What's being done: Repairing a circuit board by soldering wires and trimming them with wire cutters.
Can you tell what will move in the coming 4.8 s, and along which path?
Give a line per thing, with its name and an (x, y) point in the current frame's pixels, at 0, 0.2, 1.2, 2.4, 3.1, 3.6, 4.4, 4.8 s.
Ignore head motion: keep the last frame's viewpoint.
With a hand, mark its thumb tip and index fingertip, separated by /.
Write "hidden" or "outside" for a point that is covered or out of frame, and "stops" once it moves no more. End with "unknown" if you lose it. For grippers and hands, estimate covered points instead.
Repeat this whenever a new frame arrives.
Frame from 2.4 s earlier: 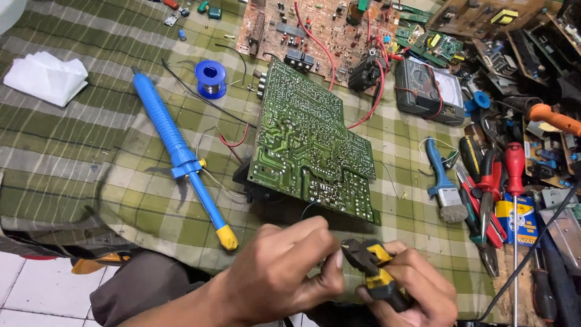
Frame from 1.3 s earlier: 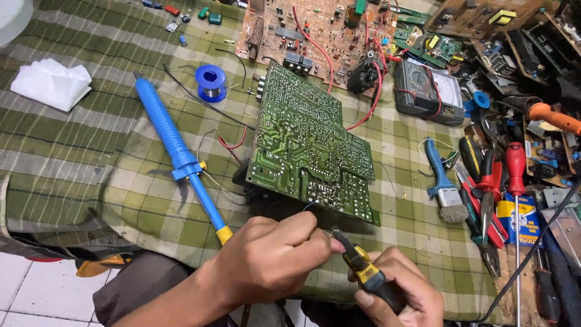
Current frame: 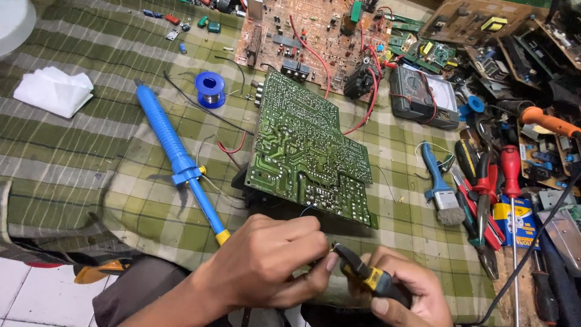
yellow and black wire cutters: (370, 277) (370, 272) (376, 271) (364, 280) (408, 223) (408, 201) stops
thin yellow wire: (331, 247) (330, 243) (337, 246) hidden (330, 225) (354, 250) (365, 268) (365, 273)
left hand: (333, 252)/(308, 261) (329, 248)/(308, 255) (333, 251)/(306, 266) (339, 259)/(314, 261) (319, 233)/(302, 241) (343, 257)/(330, 259) (358, 278)/(339, 279) (360, 288)/(335, 284)
right hand: (374, 302)/(367, 298) (369, 298)/(370, 291) (365, 291)/(374, 287) (382, 295)/(340, 275) (401, 248)/(408, 250) (385, 258)/(385, 238) (371, 260)/(369, 263) (369, 272)/(374, 277)

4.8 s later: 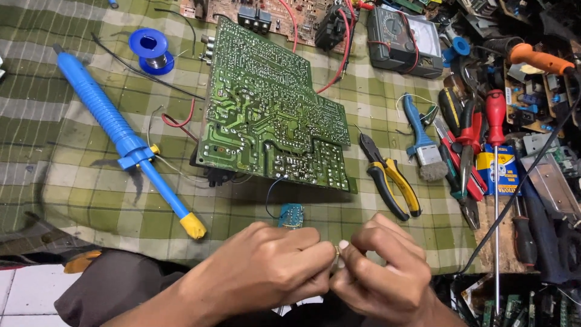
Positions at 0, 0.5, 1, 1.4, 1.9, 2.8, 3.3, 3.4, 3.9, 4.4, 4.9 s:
yellow and black wire cutters: (384, 170) (384, 170) (384, 170) (384, 168) (372, 246) (357, 234) (356, 235) (357, 235) (355, 222) (347, 208) (381, 162)
thin yellow wire: (337, 251) (328, 244) (325, 222) (319, 225) (309, 221) (321, 228) (319, 230) (319, 229) (315, 220) (311, 210) (307, 201)
left hand: (332, 266)/(305, 266) (315, 251)/(298, 252) (315, 235)/(314, 230) (311, 231)/(311, 222) (304, 230)/(309, 226) (307, 235)/(310, 233) (310, 237)/(310, 238) (307, 237)/(311, 235) (313, 216)/(317, 215) (305, 200)/(306, 201) (306, 210)/(306, 207)
right hand: (340, 250)/(346, 255) (353, 250)/(346, 246) (366, 199)/(369, 187) (383, 184)/(397, 169) (363, 263)/(372, 249) (336, 248)/(365, 235) (340, 252)/(366, 239) (339, 251)/(367, 241) (347, 233)/(355, 203) (335, 217)/(339, 210) (376, 177)/(398, 148)

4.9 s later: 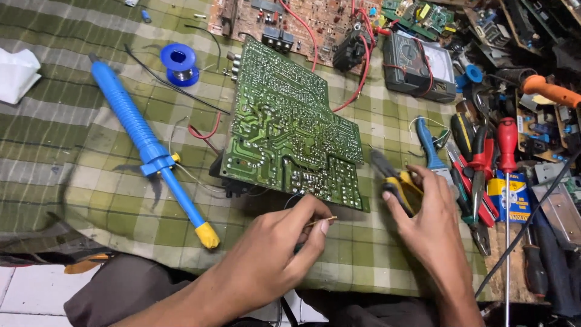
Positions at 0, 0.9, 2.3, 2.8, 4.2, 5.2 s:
thin yellow wire: (325, 220) hidden hidden (339, 241) (347, 255) (334, 250)
left hand: (325, 229)/(324, 225) (350, 296)/(325, 298) (337, 294)/(304, 289) (335, 246)/(319, 253) (341, 261)/(328, 265) (338, 260)/(326, 259)
right hand: (390, 198)/(412, 170) (359, 287)/(358, 285) (399, 300)/(392, 306) (390, 223)/(393, 204) (361, 254)/(365, 250) (361, 254)/(367, 229)

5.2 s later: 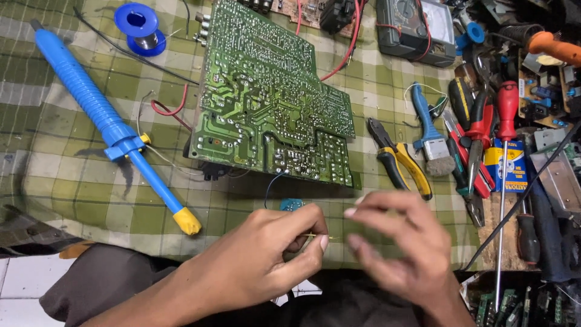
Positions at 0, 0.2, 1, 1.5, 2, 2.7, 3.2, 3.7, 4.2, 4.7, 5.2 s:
thin yellow wire: (320, 236) (323, 236) (334, 243) (333, 245) (336, 244) hidden hidden hidden hidden hidden hidden
orange-handled soldering iron: (543, 44) (543, 44) (543, 44) (543, 44) (543, 44) (543, 44) (543, 44) (555, 42) (554, 43) outside (431, 140)
left hand: (324, 247)/(311, 247) (322, 248)/(313, 248) (315, 245)/(310, 253) (323, 246)/(296, 255) (313, 238)/(296, 250) (251, 171)/(248, 162) (252, 166)/(254, 161) (233, 166)/(260, 161) (260, 165)/(269, 165) (263, 168)/(265, 165) (305, 161)/(305, 158)
right hand: (349, 239)/(355, 212) (338, 240)/(336, 231) (340, 236)/(342, 254) (335, 245)/(343, 239) (349, 240)/(347, 254) (494, 144)/(491, 134) (551, 89)/(538, 88) (579, 56)/(579, 60) (576, 47)/outside outside (473, 142)/(471, 143)

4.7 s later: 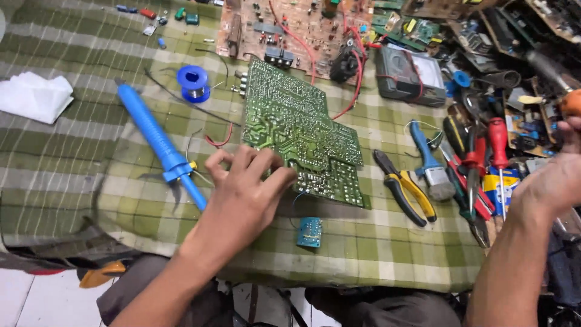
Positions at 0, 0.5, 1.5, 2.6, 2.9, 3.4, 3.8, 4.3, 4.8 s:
orange-handled soldering iron: (570, 102) (426, 162) (392, 169) stops
left hand: (290, 182)/(291, 179) (322, 177)/(321, 176) (316, 175)/(313, 175) (316, 175)/(315, 174) (316, 177)/(312, 174) (316, 175)/(312, 173) (315, 174)/(309, 175) stops
right hand: (575, 137)/(577, 122) (457, 164)/(455, 164) (429, 169)/(422, 166) (429, 170)/(425, 166) (431, 173)/(425, 168) stops

